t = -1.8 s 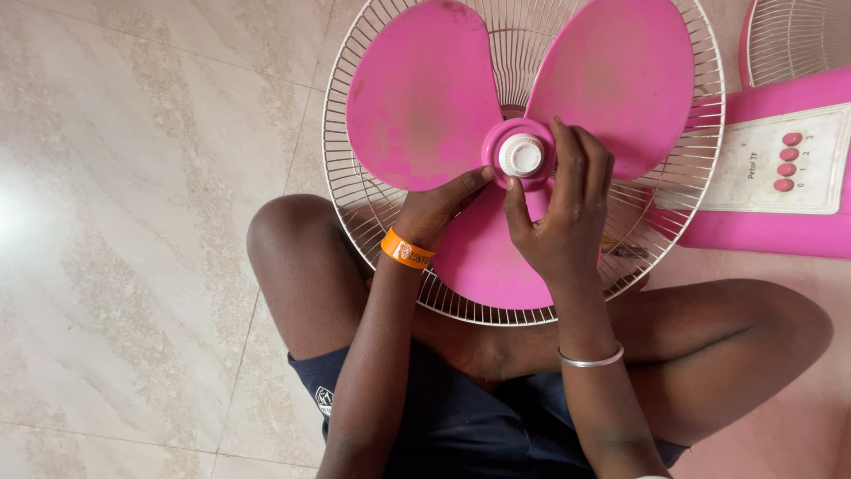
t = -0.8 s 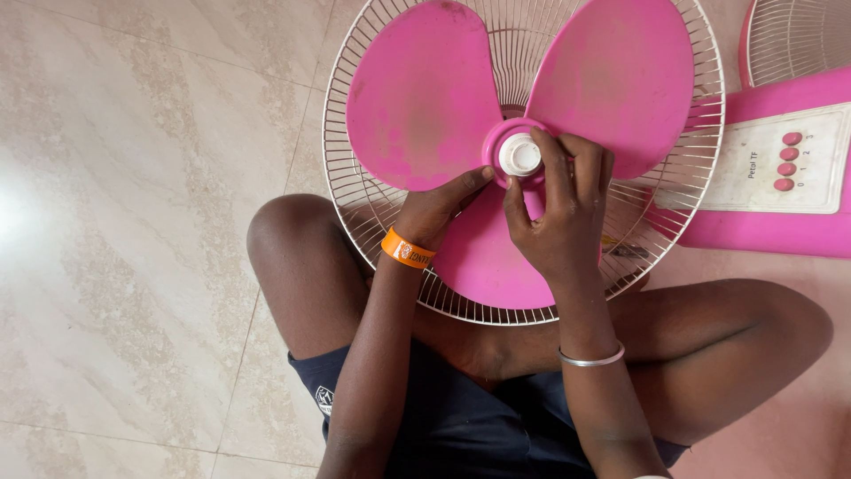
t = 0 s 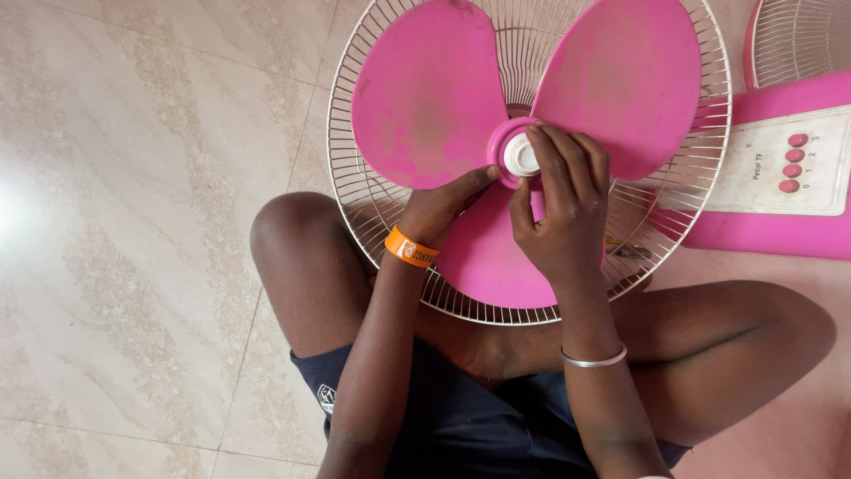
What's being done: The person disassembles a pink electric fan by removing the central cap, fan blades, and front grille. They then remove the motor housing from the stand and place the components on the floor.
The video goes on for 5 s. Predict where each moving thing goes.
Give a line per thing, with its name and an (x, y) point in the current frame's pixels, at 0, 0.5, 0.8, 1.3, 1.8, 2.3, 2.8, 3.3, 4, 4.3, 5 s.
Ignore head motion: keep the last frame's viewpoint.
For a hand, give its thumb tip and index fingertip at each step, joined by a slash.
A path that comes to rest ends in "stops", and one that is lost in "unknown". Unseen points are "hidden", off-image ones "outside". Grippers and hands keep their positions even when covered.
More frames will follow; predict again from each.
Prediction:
right hand: (523, 177)/(534, 129) (503, 171)/(535, 136) (506, 175)/(537, 128) (514, 169)/(551, 149) (524, 176)/(549, 129) (510, 167)/(549, 146) (531, 174)/(550, 115) (498, 168)/(552, 139) (503, 169)/(551, 139) (523, 173)/(554, 118) (504, 173)/(539, 128)

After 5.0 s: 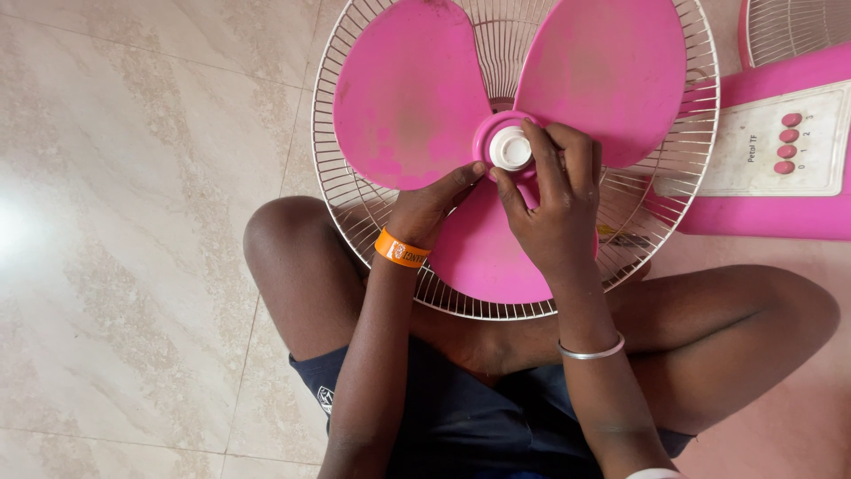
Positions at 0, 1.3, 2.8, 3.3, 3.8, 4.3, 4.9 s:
white central cap: (511, 149) (511, 147) (511, 144) (510, 143) (510, 140) (510, 140) (531, 145)
left hand: (475, 166)/(475, 151) (478, 164)/(475, 151) (474, 162)/(479, 151) (445, 208)/(437, 196) (473, 165)/(474, 115) (492, 167)/(499, 125) (514, 169)/(515, 130)
right hand: (492, 171)/(524, 125) (503, 170)/(531, 128) (499, 163)/(529, 123) (499, 165)/(528, 121) (494, 158)/(527, 115) (501, 161)/(526, 118) (527, 166)/(552, 117)

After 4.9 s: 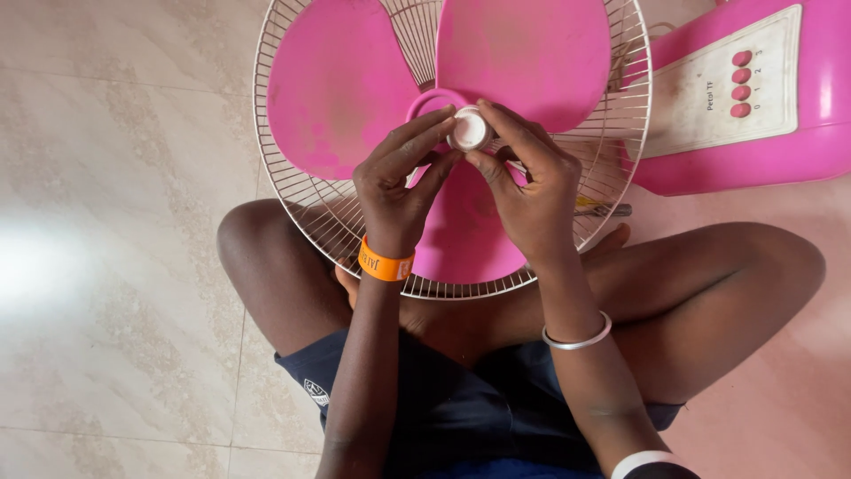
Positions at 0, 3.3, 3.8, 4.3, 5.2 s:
white central cap: (468, 130) hidden hidden hidden outside

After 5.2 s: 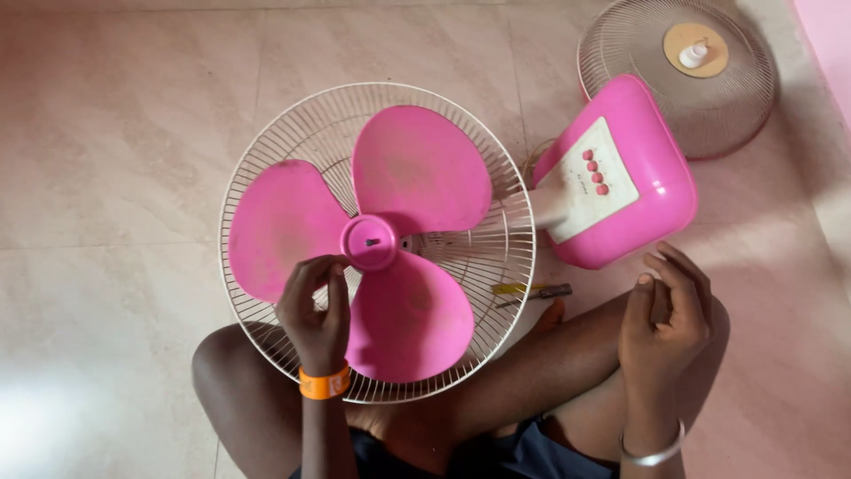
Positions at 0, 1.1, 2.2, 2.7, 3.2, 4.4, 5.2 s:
pink three-blade propeller: (368, 242) (365, 263) (390, 262) (390, 262) (412, 287) (413, 321) (418, 303)
pink fan body with rear grille: (529, 208) (529, 208) (529, 208) (524, 220) (529, 215) (535, 169) (535, 169)
left hand: (336, 267)/(340, 259) (351, 319)/(338, 281) (233, 380)/(238, 364) (237, 282)/(243, 270) (258, 341)/(271, 338) (416, 337)/(386, 306) (416, 303)/(396, 286)
right hand: (641, 273)/(641, 259) (412, 290)/(412, 255) (464, 375)/(473, 379) (536, 286)/(548, 245) (573, 275)/(569, 232) (482, 305)/(474, 282) (471, 303)/(467, 290)

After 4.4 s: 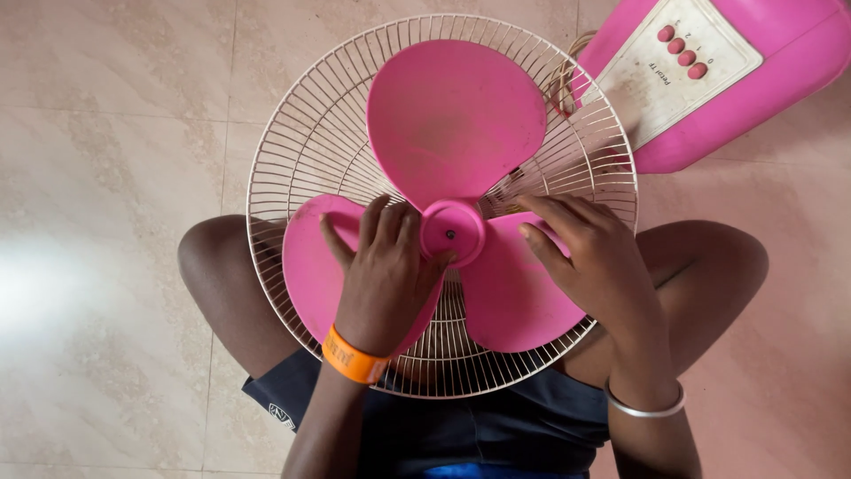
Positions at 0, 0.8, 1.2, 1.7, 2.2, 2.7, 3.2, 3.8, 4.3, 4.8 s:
pink three-blade propeller: (452, 233) (456, 214) (453, 216) (463, 219) (441, 199) (421, 196) stops
left hand: (448, 252)/(417, 213) (449, 216)/(429, 193) (437, 211)/(430, 194) (402, 231)/(420, 220) (374, 239)/(392, 213) (399, 217)/(410, 203) (405, 219)/(414, 210) (408, 220)/(412, 206) stops
right hand: (530, 228)/(526, 200) (515, 224)/(512, 210) (519, 216)/(496, 205) (670, 236)/(664, 213) (501, 275)/(479, 241) (490, 214)/(478, 207) (469, 206)/(445, 198) (468, 205)/(444, 196) (466, 209)/(441, 203) (469, 211)/(450, 212)

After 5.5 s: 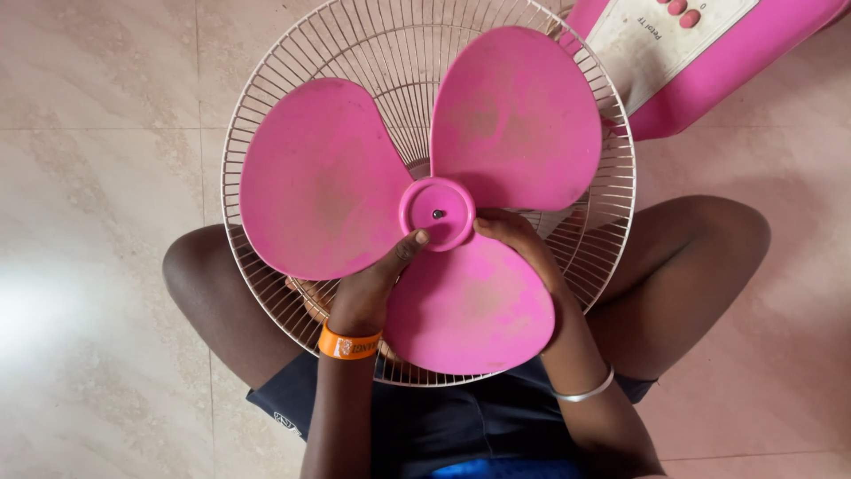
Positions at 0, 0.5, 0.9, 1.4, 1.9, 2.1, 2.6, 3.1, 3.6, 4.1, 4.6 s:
right hand: (481, 227)/(455, 225) (480, 225)/(457, 220) (481, 226)/(455, 217) (479, 226)/(454, 220) (478, 225)/(456, 213) (479, 223)/(458, 212) (482, 221)/(452, 217) (485, 218)/(461, 212) (490, 225)/(465, 214) stops

